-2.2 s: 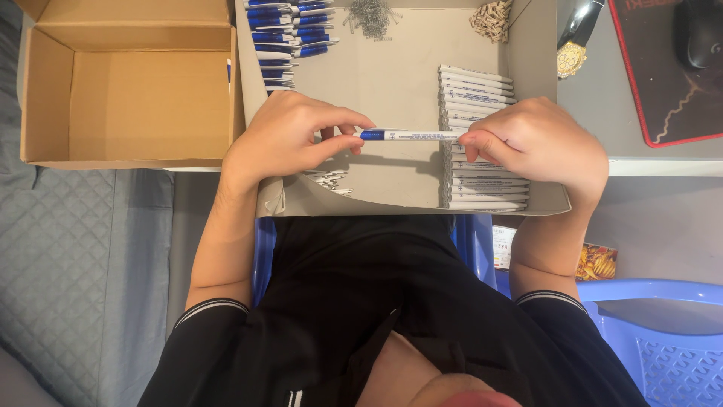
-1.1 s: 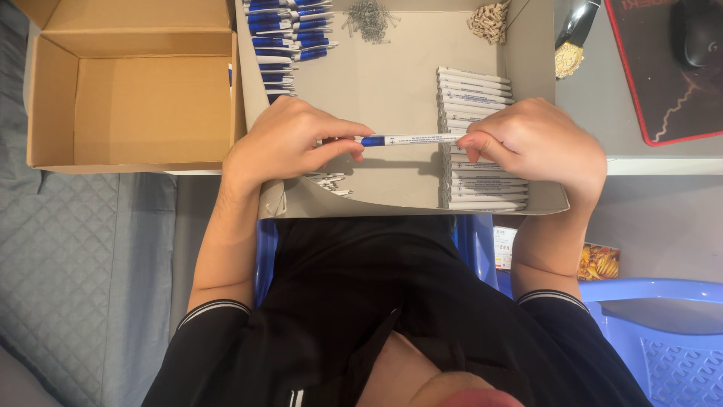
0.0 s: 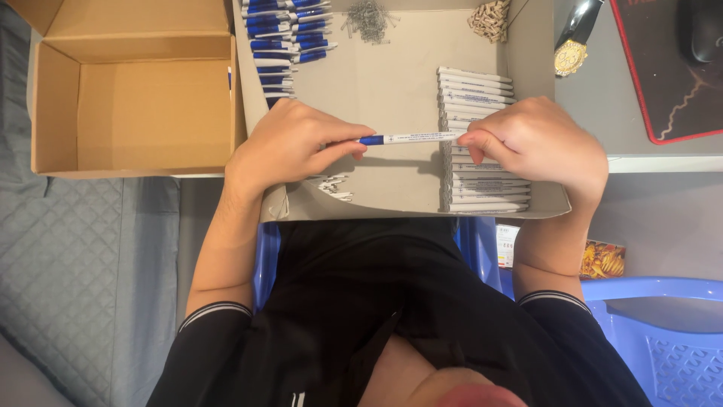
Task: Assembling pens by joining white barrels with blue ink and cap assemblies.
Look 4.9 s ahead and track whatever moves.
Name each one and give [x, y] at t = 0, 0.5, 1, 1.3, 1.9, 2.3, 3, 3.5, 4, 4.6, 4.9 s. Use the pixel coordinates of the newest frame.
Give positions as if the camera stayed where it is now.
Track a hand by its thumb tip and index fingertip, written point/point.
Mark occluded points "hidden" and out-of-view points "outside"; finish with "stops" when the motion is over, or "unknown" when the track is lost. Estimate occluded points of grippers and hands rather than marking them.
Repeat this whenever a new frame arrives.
white pen barrel: [428, 137] [425, 146] [422, 162] [422, 168] [410, 147] [418, 123] [422, 116] stops
blue pen cap with white clip: [368, 140] [362, 152] [365, 169] [365, 175] [352, 147] [360, 127] [362, 119] stops
left hand: [361, 141]/[373, 139] [356, 150]/[345, 169] [358, 180]/[367, 160] [356, 182]/[364, 169] [344, 155]/[354, 141] [352, 135]/[360, 121] [354, 121]/[363, 118] [350, 115]/[361, 123] [352, 116]/[360, 122] [351, 115]/[354, 130] [350, 114]/[348, 135]
right hand: [466, 133]/[485, 162] [464, 144]/[497, 160] [461, 156]/[481, 175] [455, 163]/[476, 182] [448, 144]/[461, 165] [455, 115]/[468, 141] [458, 112]/[466, 137] [464, 113]/[465, 131] [467, 111]/[469, 124] [464, 114]/[460, 119] [462, 119]/[455, 117]

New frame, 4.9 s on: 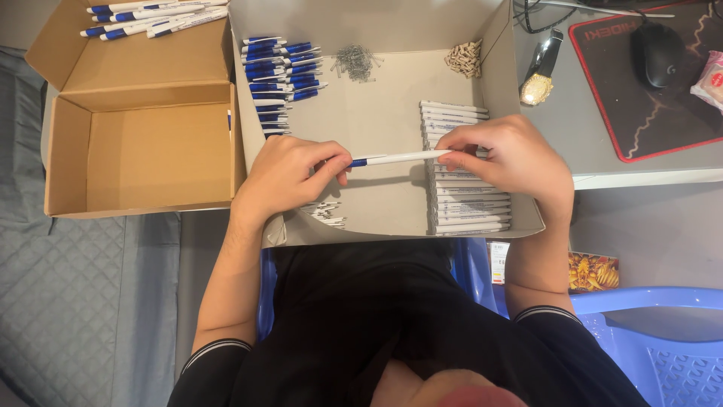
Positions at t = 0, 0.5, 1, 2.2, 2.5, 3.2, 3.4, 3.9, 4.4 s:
left hand: [344, 158]/[343, 176] [352, 174]/[358, 153] [350, 168]/[357, 164] [347, 161]/[342, 183] [354, 175]/[353, 176] [348, 173]/[355, 174] [347, 168]/[348, 178] [348, 162]/[338, 188] [351, 168]/[348, 182]
right hand: [446, 157]/[440, 156] [450, 143]/[458, 167] [447, 145]/[461, 169] [452, 157]/[446, 153] [452, 148]/[448, 153] [448, 142]/[463, 166] [450, 143]/[459, 164] [450, 151]/[446, 149] [450, 147]/[448, 150]

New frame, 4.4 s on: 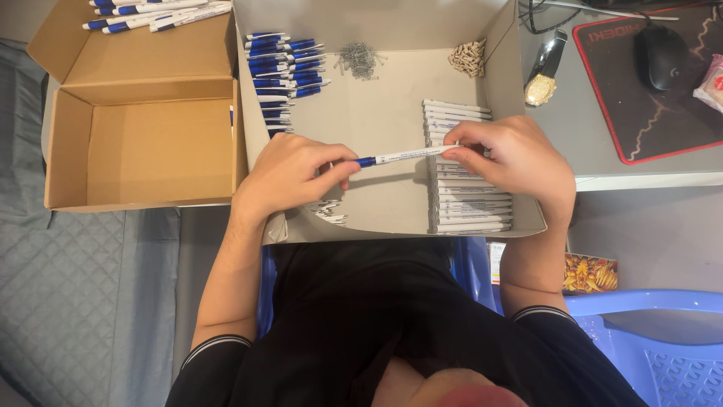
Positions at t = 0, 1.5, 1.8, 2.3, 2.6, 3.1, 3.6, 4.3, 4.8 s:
white pen barrel: [418, 153] [417, 151] [417, 151] [418, 153] [418, 151] [420, 149] [424, 138] [430, 124] [433, 122]
blue pen cap with white clip: [363, 163] [361, 157] [361, 157] [362, 161] [362, 159] [360, 155] [350, 135] [318, 90] [310, 85]
small beige pen plunger: hidden hidden hidden hidden hidden hidden [372, 132] [343, 97] [388, 97]
left hand: [353, 166]/[350, 180] [349, 161]/[346, 178] [350, 162]/[343, 182] [351, 157]/[342, 185] [355, 161]/[343, 185] [352, 161]/[353, 165] [338, 141]/[351, 135] [309, 94]/[318, 75] [304, 91]/[310, 73]
right hand: [452, 147]/[450, 149] [453, 148]/[450, 150] [454, 147]/[450, 148] [453, 152]/[447, 147] [455, 150]/[450, 147] [456, 145]/[451, 150] [456, 139]/[452, 151] [463, 135]/[458, 146] [465, 134]/[460, 145]

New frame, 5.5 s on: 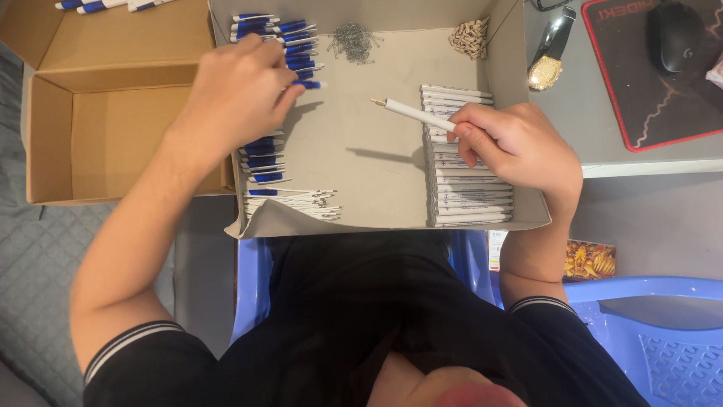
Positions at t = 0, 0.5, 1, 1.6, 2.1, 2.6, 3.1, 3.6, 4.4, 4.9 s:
left hand: [299, 86]/[274, 91] [299, 104]/[282, 90] [298, 103]/[284, 86] [278, 81]/[278, 84] [320, 44]/[303, 54] [480, 404]/[516, 406] outside [466, 385]/[492, 369] [377, 116]/[380, 87] [379, 93]/[378, 87]

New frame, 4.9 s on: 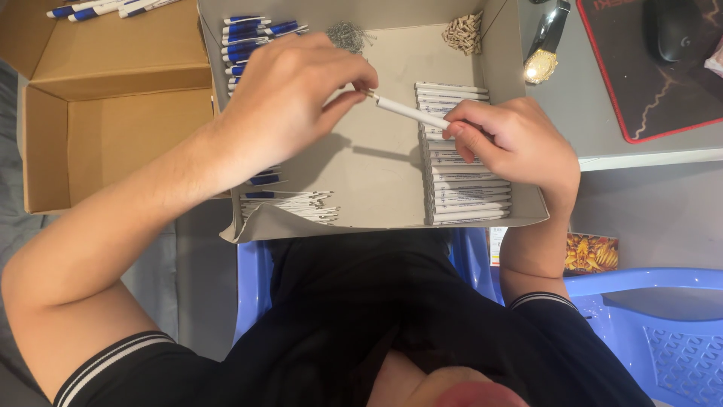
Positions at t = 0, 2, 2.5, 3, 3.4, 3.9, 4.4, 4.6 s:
white pen barrel: [418, 115] [416, 125] [415, 126] [415, 124] [414, 128] [418, 140] [434, 145] [442, 149]
right hand: [457, 125]/[458, 140] [454, 130]/[451, 147] [453, 130]/[450, 147] [451, 130]/[450, 142] [447, 133]/[449, 138] [446, 138]/[447, 139] [445, 144]/[445, 139] [442, 153]/[444, 141]

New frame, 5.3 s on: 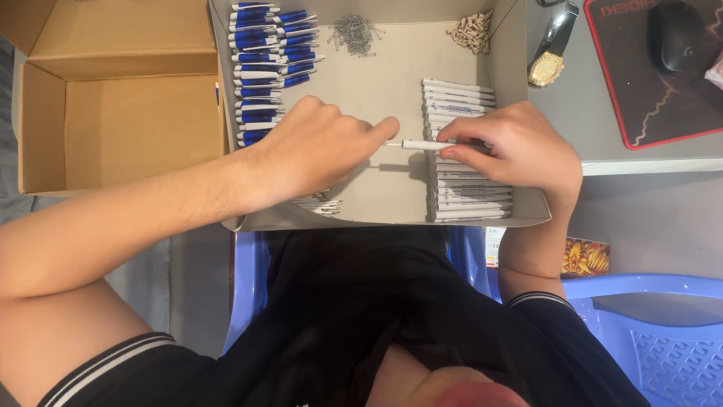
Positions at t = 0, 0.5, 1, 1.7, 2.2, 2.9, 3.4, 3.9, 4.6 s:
thin white ink refill: [393, 144] [378, 144] [341, 154] [311, 182] [303, 186] stops
left hand: [344, 147]/[375, 136] [318, 147]/[335, 136] [308, 141]/[312, 139] [272, 166]/[272, 166] [301, 162]/[302, 157] [393, 164]/[407, 167] [371, 118]/[368, 124] [339, 40]/[322, 40] [336, 41]/[317, 42]

